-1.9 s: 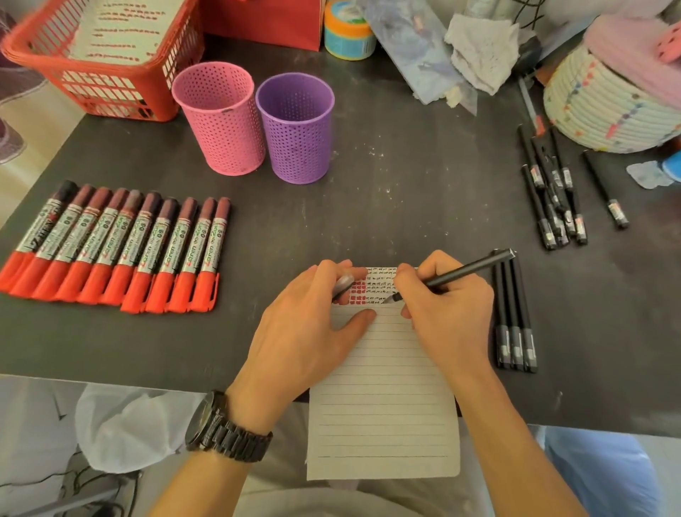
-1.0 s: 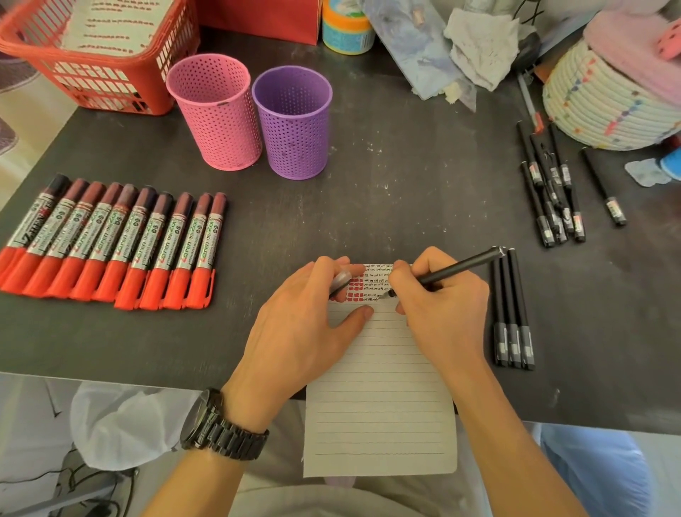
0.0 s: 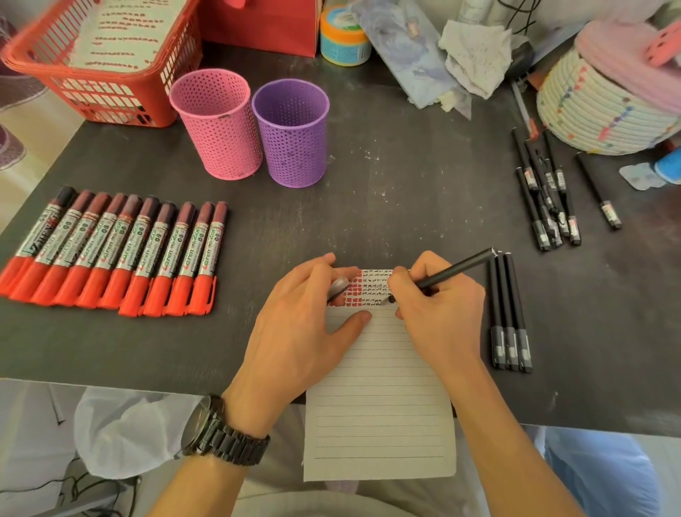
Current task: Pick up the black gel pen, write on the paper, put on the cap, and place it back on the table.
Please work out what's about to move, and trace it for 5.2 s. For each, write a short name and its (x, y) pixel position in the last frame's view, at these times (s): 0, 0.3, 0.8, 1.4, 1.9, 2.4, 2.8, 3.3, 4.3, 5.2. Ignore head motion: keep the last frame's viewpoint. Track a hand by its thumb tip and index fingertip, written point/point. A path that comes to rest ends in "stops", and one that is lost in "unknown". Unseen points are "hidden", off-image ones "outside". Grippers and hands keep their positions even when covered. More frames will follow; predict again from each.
black gel pen: (443, 275) (477, 284) (491, 355) (458, 392) (442, 394) (439, 395) (528, 340) (560, 311) (530, 315) (530, 315)
left hand: (367, 316)/(353, 270) (365, 305)/(351, 273) (296, 332)/(308, 308) (325, 382)/(331, 359) (348, 387)/(349, 364) (373, 386)/(381, 367) (360, 342)/(365, 301) (314, 308)/(316, 280) (310, 314)/(316, 282) (316, 308)/(317, 277)
right hand: (398, 268)/(410, 295) (427, 244)/(427, 281) (459, 341)/(439, 341) (416, 373)/(406, 371) (409, 376)/(399, 380) (408, 389)/(386, 382) (509, 342)/(482, 327) (537, 317)/(558, 303) (534, 289)/(544, 292) (519, 176)/(547, 168)

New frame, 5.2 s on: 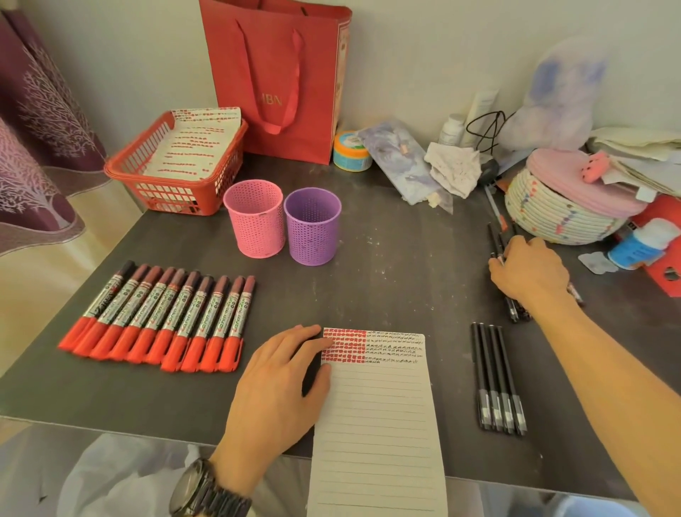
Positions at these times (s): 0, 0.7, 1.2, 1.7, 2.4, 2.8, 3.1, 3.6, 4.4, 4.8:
black gel pen: (495, 245) (465, 276) (428, 429) (435, 421) (442, 332) (431, 336) (430, 334) (431, 334) (431, 335) (451, 336)
left hand: (325, 368)/(327, 341) (325, 366)/(328, 339) (365, 399)/(365, 415) (405, 402)/(360, 438) (376, 381)/(350, 361) (376, 382)/(344, 364) (376, 381)/(346, 363) (377, 380)/(347, 362) (377, 381)/(347, 361) (372, 364)/(346, 364)
right hand: (494, 260)/(516, 254) (463, 288)/(467, 282) (379, 427)/(372, 411) (413, 407)/(391, 421) (411, 309)/(415, 340) (401, 330)/(411, 354) (401, 329)/(410, 352) (401, 331)/(409, 354) (404, 331)/(411, 353) (423, 308)/(422, 334)

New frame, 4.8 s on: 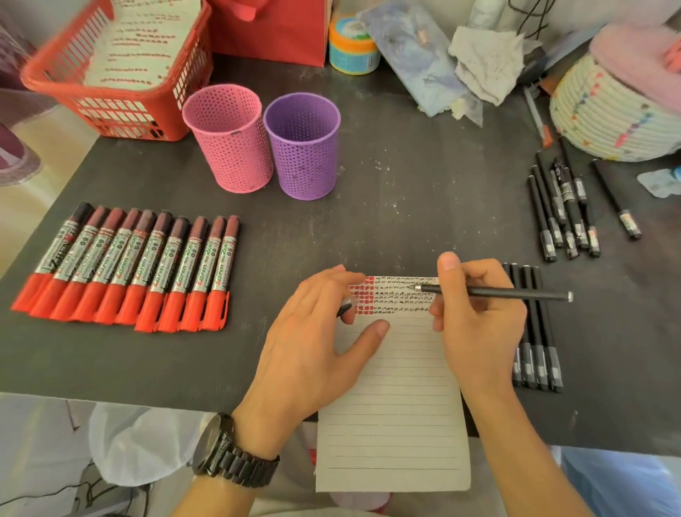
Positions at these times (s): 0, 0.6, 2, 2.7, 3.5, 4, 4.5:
black gel pen: (493, 292) outside outside outside (642, 361) (628, 364) (626, 368)
left hand: (384, 321)/(352, 321) (314, 356)/(309, 333) (388, 413)/(395, 387) (394, 398)/(399, 373) (358, 326)/(357, 285) stops
right hand: (450, 251)/(446, 283) (461, 398)/(436, 387) (428, 425)/(418, 412) (436, 408)/(418, 387) (559, 331)/(576, 298) (551, 325)/(556, 300) (555, 325)/(552, 306)

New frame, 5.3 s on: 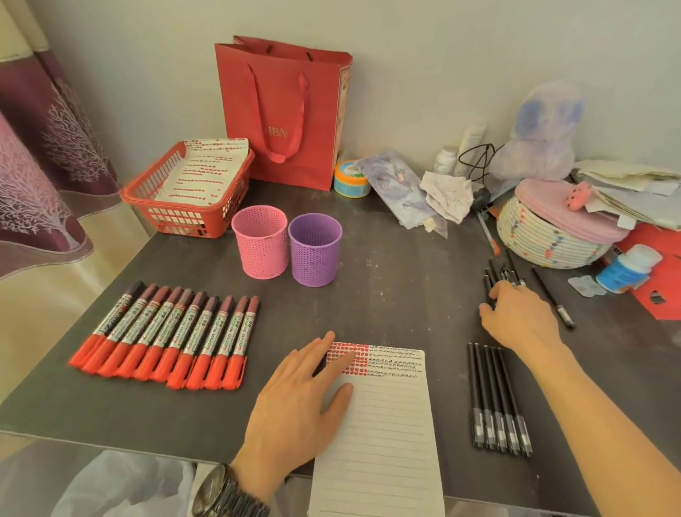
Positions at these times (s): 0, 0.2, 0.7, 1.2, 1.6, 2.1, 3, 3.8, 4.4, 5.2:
black gel pen: (488, 290) (479, 293) (425, 349) (437, 399) (515, 416) (488, 377) (433, 361) (428, 363) (429, 362) (455, 374)
left hand: (348, 383)/(353, 346) (346, 381)/(351, 347) (343, 378)/(351, 352) (392, 396)/(379, 412) (383, 414)/(366, 429) (377, 382)/(375, 344) (377, 402)/(369, 354) (375, 403)/(368, 355) (375, 403)/(368, 355) (364, 368)/(346, 378)
right hand: (483, 305)/(494, 299) (486, 302)/(497, 298) (428, 353)/(416, 348) (419, 395)/(395, 390) (489, 386)/(467, 398) (484, 360)/(445, 359) (398, 348)/(410, 379) (399, 357)/(406, 382) (401, 356)/(409, 381) (425, 343)/(419, 362)

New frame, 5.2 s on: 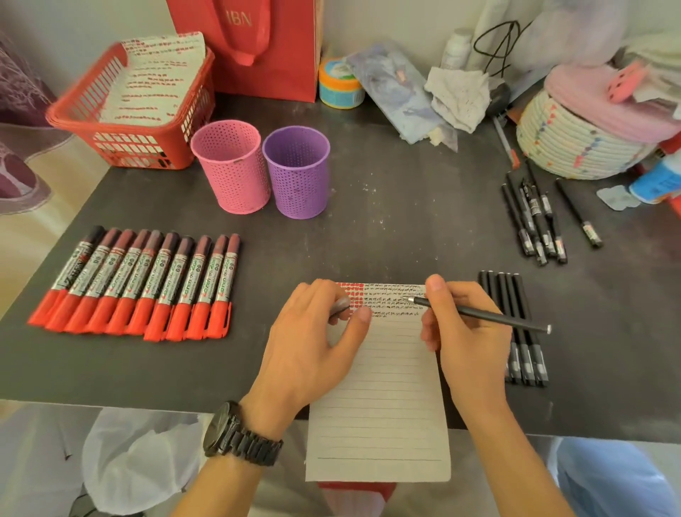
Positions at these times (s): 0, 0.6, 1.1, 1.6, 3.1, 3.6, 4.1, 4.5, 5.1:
black gel pen: (479, 313) hidden outside (484, 511) hidden (659, 376) (639, 368) (638, 370) (582, 366)
left hand: (364, 306)/(343, 319) (319, 373)/(332, 322) (357, 393)/(359, 374) (375, 402)/(380, 382) (361, 309)/(363, 268) (350, 316)/(351, 288) (348, 321)/(351, 292) stops
right hand: (435, 275)/(427, 296) (458, 395)/(433, 393) (457, 405)/(437, 413) (440, 405)/(420, 405) (524, 308)/(520, 302) (547, 344)/(558, 325) (537, 330)/(542, 320) (540, 325)/(544, 318) (533, 256)/(544, 260)

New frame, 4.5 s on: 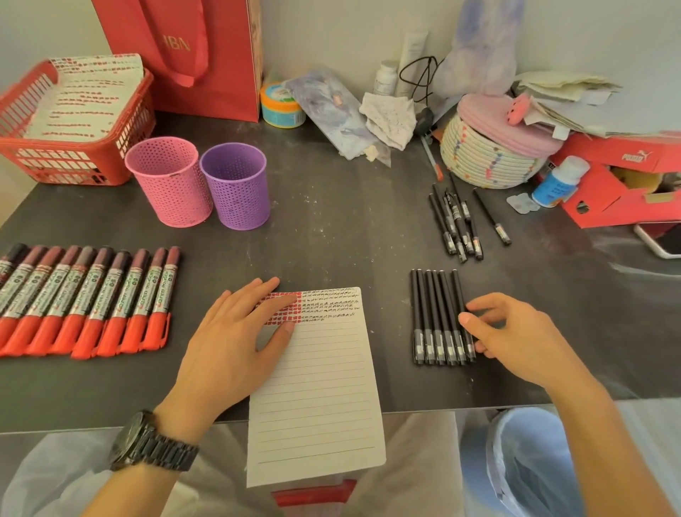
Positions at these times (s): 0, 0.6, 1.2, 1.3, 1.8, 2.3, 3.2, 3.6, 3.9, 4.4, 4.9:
black gel pen: (464, 314) (425, 315) stops
black gel pen: (442, 224) (442, 224) (434, 212) (434, 215) (414, 231) (354, 346) (389, 351) (400, 306) (382, 291) (372, 296) (370, 296)
left hand: (291, 322)/(294, 296) (289, 320)/(295, 297) (288, 321)/(288, 284) (287, 322)/(288, 285) (283, 317)/(288, 279) (326, 355)/(334, 329) (344, 382)/(288, 387) (318, 335)/(301, 310) (317, 347)/(291, 328) (317, 347)/(288, 329) (316, 348)/(296, 321)
right hand: (460, 314)/(464, 308) (452, 255)/(462, 258) (436, 220)/(453, 225) (438, 220)/(452, 227) (413, 229)/(408, 224) (350, 353)/(348, 336) (382, 349)/(363, 344) (368, 284)/(356, 288) (342, 268)/(352, 295) (337, 292)/(349, 315) (336, 292)/(347, 314)

